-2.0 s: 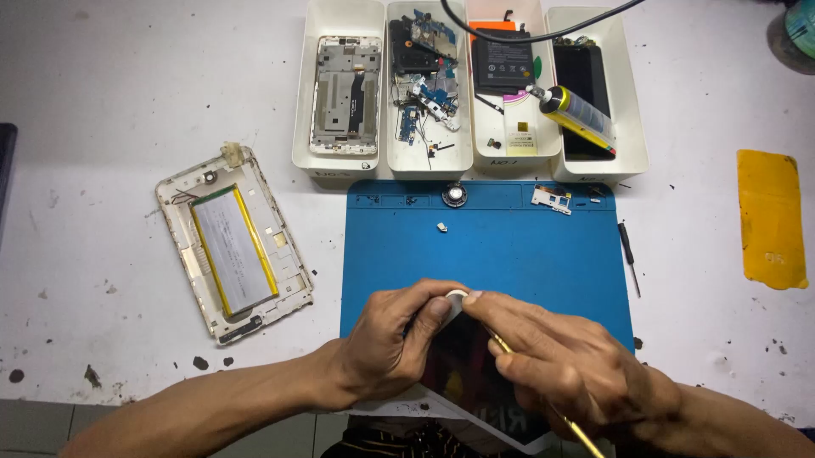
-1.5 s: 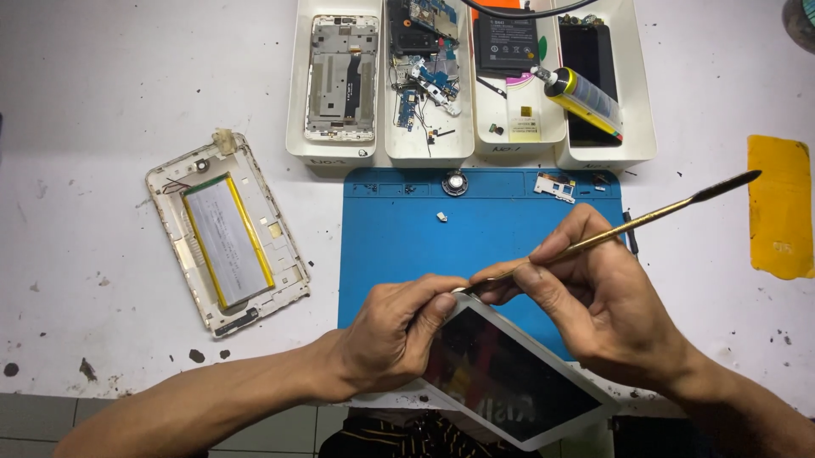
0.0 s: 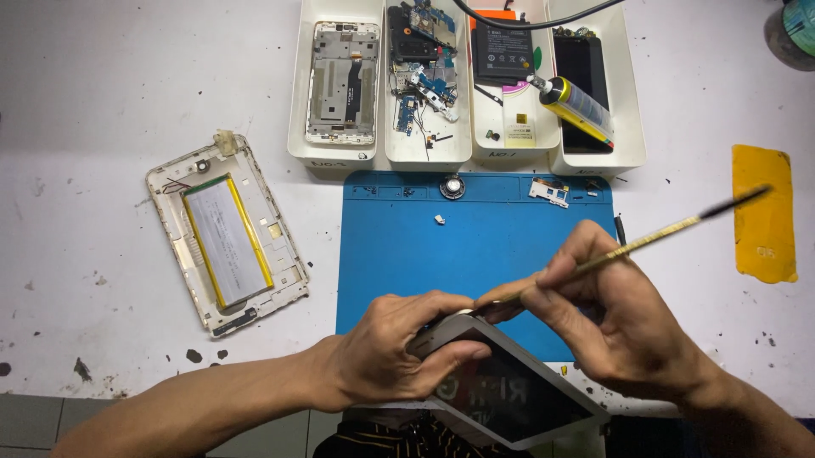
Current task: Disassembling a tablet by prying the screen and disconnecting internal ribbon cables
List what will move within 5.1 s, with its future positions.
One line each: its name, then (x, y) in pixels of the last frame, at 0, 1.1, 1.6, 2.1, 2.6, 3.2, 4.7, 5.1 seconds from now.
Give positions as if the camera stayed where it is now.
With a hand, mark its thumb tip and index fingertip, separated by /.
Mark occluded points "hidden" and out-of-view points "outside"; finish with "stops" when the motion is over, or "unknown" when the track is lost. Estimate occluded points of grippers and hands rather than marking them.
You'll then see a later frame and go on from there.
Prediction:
white-framed tablet screen assembly: (503, 384) outside outside (538, 393) (524, 382) (530, 368) (523, 341) (525, 325)
gold metal pry tool: (624, 249) (728, 434) outside outside outside outside outside (738, 248)
left hand: (481, 353)/(475, 305) (518, 450)/(529, 403) outside (507, 402)/(514, 387) (502, 394)/(509, 374) (499, 388)/(494, 372) (475, 327)/(503, 307) (469, 306)/(458, 287)
right hand: (528, 299)/(548, 290) (603, 435)/(634, 423) outside outside outside outside/(595, 453) (614, 372)/(668, 360) (580, 301)/(615, 276)

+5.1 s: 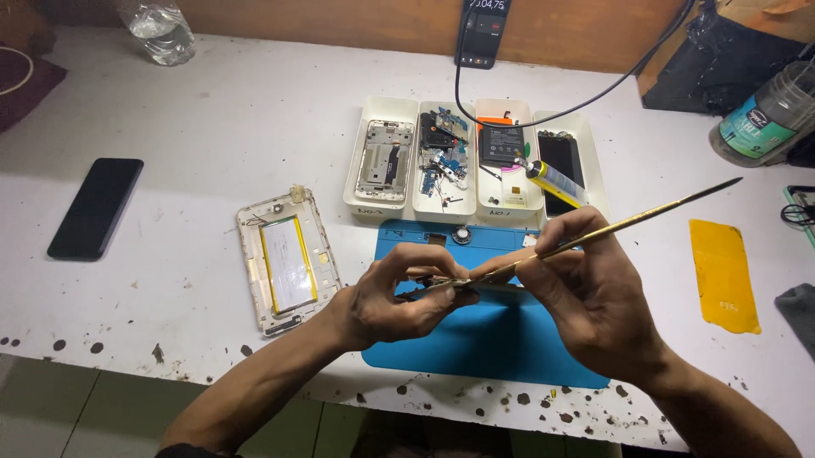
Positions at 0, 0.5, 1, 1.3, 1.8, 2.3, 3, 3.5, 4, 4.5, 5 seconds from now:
white-framed tablet screen assembly: (494, 290) (483, 293) (489, 296) (497, 297) (490, 292) (493, 296) (489, 299) (461, 291) (491, 295) (486, 291) (482, 308)
gold metal pry tool: (601, 232) (627, 329) (623, 299) (629, 246) (615, 245) (631, 255) (640, 307) (580, 382) (609, 237) (620, 265) (597, 332)
left hand: (462, 290)/(453, 264) (453, 296)/(453, 275) (452, 298)/(457, 280) (466, 313)/(453, 302) (446, 302)/(438, 277) (449, 312)/(441, 294) (447, 308)/(440, 291) (442, 307)/(439, 285) (449, 316)/(444, 293) (454, 306)/(446, 285) (444, 317)/(447, 300)
right hand: (524, 268)/(542, 252) (529, 301)/(529, 323) (525, 307)/(537, 295) (524, 285)/(544, 268) (526, 276)/(544, 262) (550, 274)/(571, 260) (535, 311)/(523, 312) (514, 348)/(517, 339) (515, 284)/(520, 274) (518, 289)/(526, 283) (515, 320)/(497, 314)

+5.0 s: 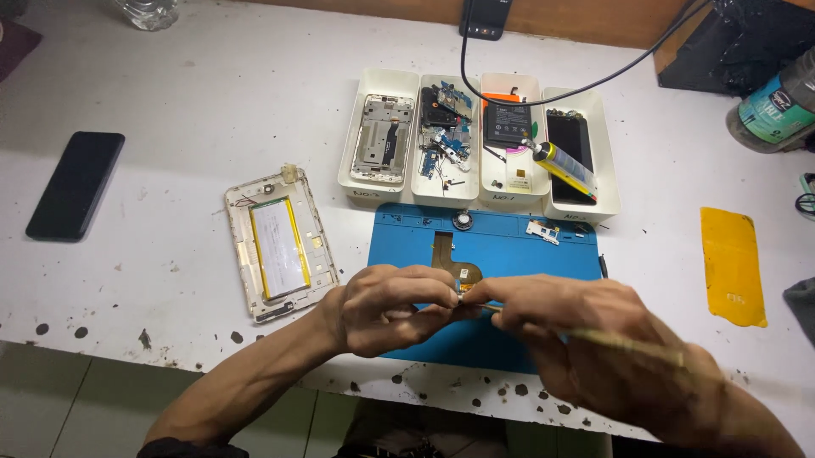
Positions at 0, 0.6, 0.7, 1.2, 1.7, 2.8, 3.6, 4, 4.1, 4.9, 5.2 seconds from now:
white-framed tablet screen assembly: (484, 307) (502, 312) (504, 304) (514, 276) (500, 259) (469, 286) (467, 287) (469, 293) stops
gold metal pry tool: (611, 340) (602, 215) (659, 206) (706, 218) (621, 261) (555, 343) (534, 310) (557, 348) (603, 378) (547, 348) (559, 282)
green circuit board: hidden hidden hidden hidden hidden (465, 306) (464, 310) (469, 326) (468, 330) (461, 355) (463, 361)
left hand: (442, 313)/(445, 297) (454, 314)/(430, 333) (461, 321)/(433, 328) (470, 280)/(436, 245) (444, 224)/(442, 213) (406, 269)/(377, 276) (415, 334)/(408, 291) (412, 333)/(411, 309) (410, 332)/(410, 327) (390, 373)/(391, 346) (375, 337)/(362, 337)
right hand: (520, 322)/(501, 316) (523, 287)/(528, 274) (569, 264)/(567, 253) (661, 244)/(641, 241) (584, 263)/(581, 249) (555, 348)/(534, 331) (525, 344)/(519, 293) (559, 360)/(537, 333) (558, 379)/(561, 359) (543, 369)/(527, 349) (552, 294)/(542, 282)

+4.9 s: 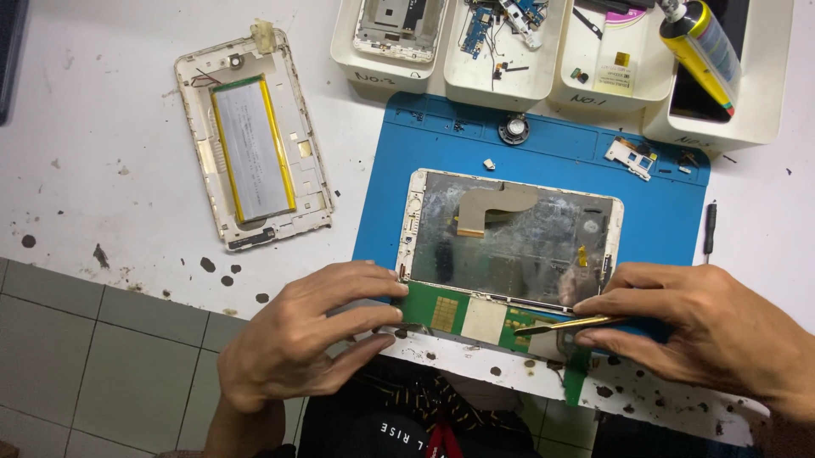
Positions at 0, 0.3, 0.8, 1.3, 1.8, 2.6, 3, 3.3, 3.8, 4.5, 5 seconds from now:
white-framed tablet screen assembly: (512, 240) (512, 240) (518, 245) (520, 247) (512, 247) (509, 253) (516, 260) (530, 267) (541, 272) (539, 264) (529, 268)
gold metal pry tool: (605, 321) (654, 245) outside outside outside (764, 134) (797, 167) (775, 204) (778, 204) outside (699, 334)
green circuit board: (490, 319) (491, 325) (491, 325) (491, 325) (491, 325) (491, 325) (489, 327) (483, 318) (495, 323) (481, 315) (474, 320)
left hand: (395, 344)/(399, 315) (378, 298)/(359, 298) (479, 277)/(517, 220) (525, 274)/(542, 194) (534, 226)/(558, 190) (527, 190)/(553, 182) (539, 193)/(576, 199) (571, 223)/(602, 210) (594, 211)/(626, 192) (430, 232)/(438, 198) (417, 298)/(449, 248)
right hand: (594, 346)/(576, 315) (638, 261)/(626, 240) (765, 237)/(768, 215) (796, 255)/(805, 246) (766, 162)/(774, 151) (714, 150)/(759, 107) (745, 182)/(800, 131) (732, 216)/(771, 189) (742, 222)/(777, 188) outside (610, 347)/(653, 258)

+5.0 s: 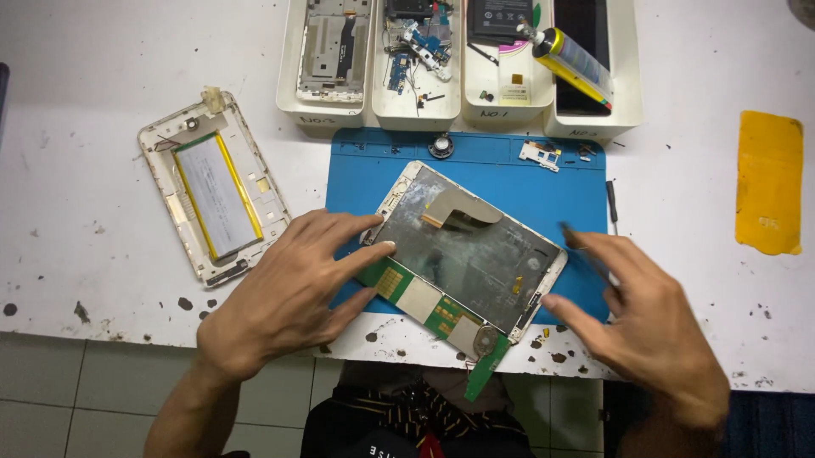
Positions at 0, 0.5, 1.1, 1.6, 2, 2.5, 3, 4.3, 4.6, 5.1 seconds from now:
white-framed tablet screen assembly: (463, 251) (472, 257) (470, 248) (459, 253) (461, 237) (468, 227) (481, 219) (473, 214) (471, 216) (468, 222)
gold metal pry tool: (611, 282) (593, 295) (584, 304) (584, 256) (581, 208) (610, 178) (725, 267) (639, 165) stops
green circuit board: (424, 303) (426, 303) (412, 279) (424, 306) (446, 299) (458, 292) stops
left hand: (375, 293)/(394, 245) (379, 270)/(384, 262) (370, 255)/(403, 221) (381, 306)/(391, 256) (399, 308)/(396, 260) (413, 316)/(409, 261) (454, 238)/(472, 223) (517, 242)/(534, 186) (514, 245)/(532, 188) (510, 252)/(534, 193)
right hand: (546, 309)/(567, 228) (536, 336)/(556, 249) (518, 334)/(549, 257) (538, 304)/(541, 225) (551, 264)/(537, 189) (583, 212)/(565, 164) (775, 296)/(730, 266) (601, 169)/(657, 165) (594, 167)/(661, 176) (581, 166)/(675, 180)

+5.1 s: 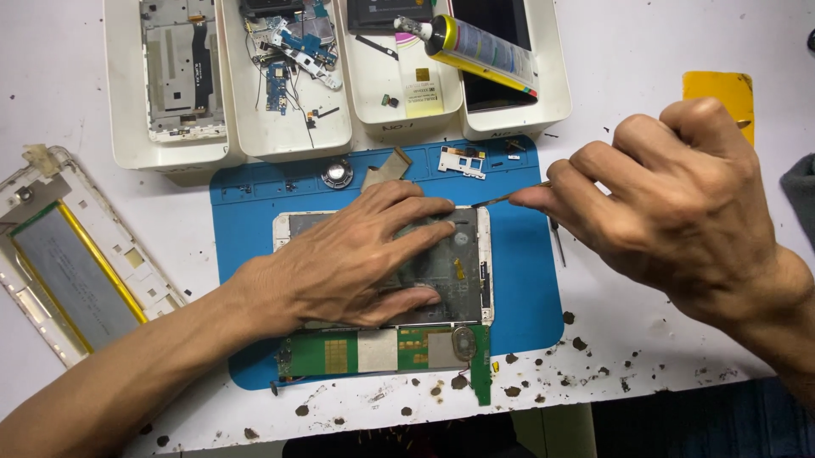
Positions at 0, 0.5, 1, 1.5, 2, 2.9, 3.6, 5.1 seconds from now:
white-framed tablet screen assembly: (385, 267) (386, 270) (390, 275) (392, 286) (391, 293) (392, 296) (389, 314) (399, 312)
gold metal pry tool: (567, 182) (553, 132) (568, 137) (556, 138) (604, 157) (717, 164) (727, 227) (762, 238)
left hand: (435, 300)/(453, 225) (443, 300)/(451, 222) (450, 307)/(453, 219) (470, 303)/(444, 232) (482, 309)/(436, 254) (508, 292)/(455, 253) (500, 302)/(469, 267) (383, 307)/(430, 289)
right hand: (499, 191)/(608, 198) (477, 170)/(555, 145) (498, 218)/(573, 156) (509, 229)/(567, 170) (516, 245)/(577, 212) (534, 240)/(640, 233) (531, 279)/(637, 287) (552, 286)/(584, 281)

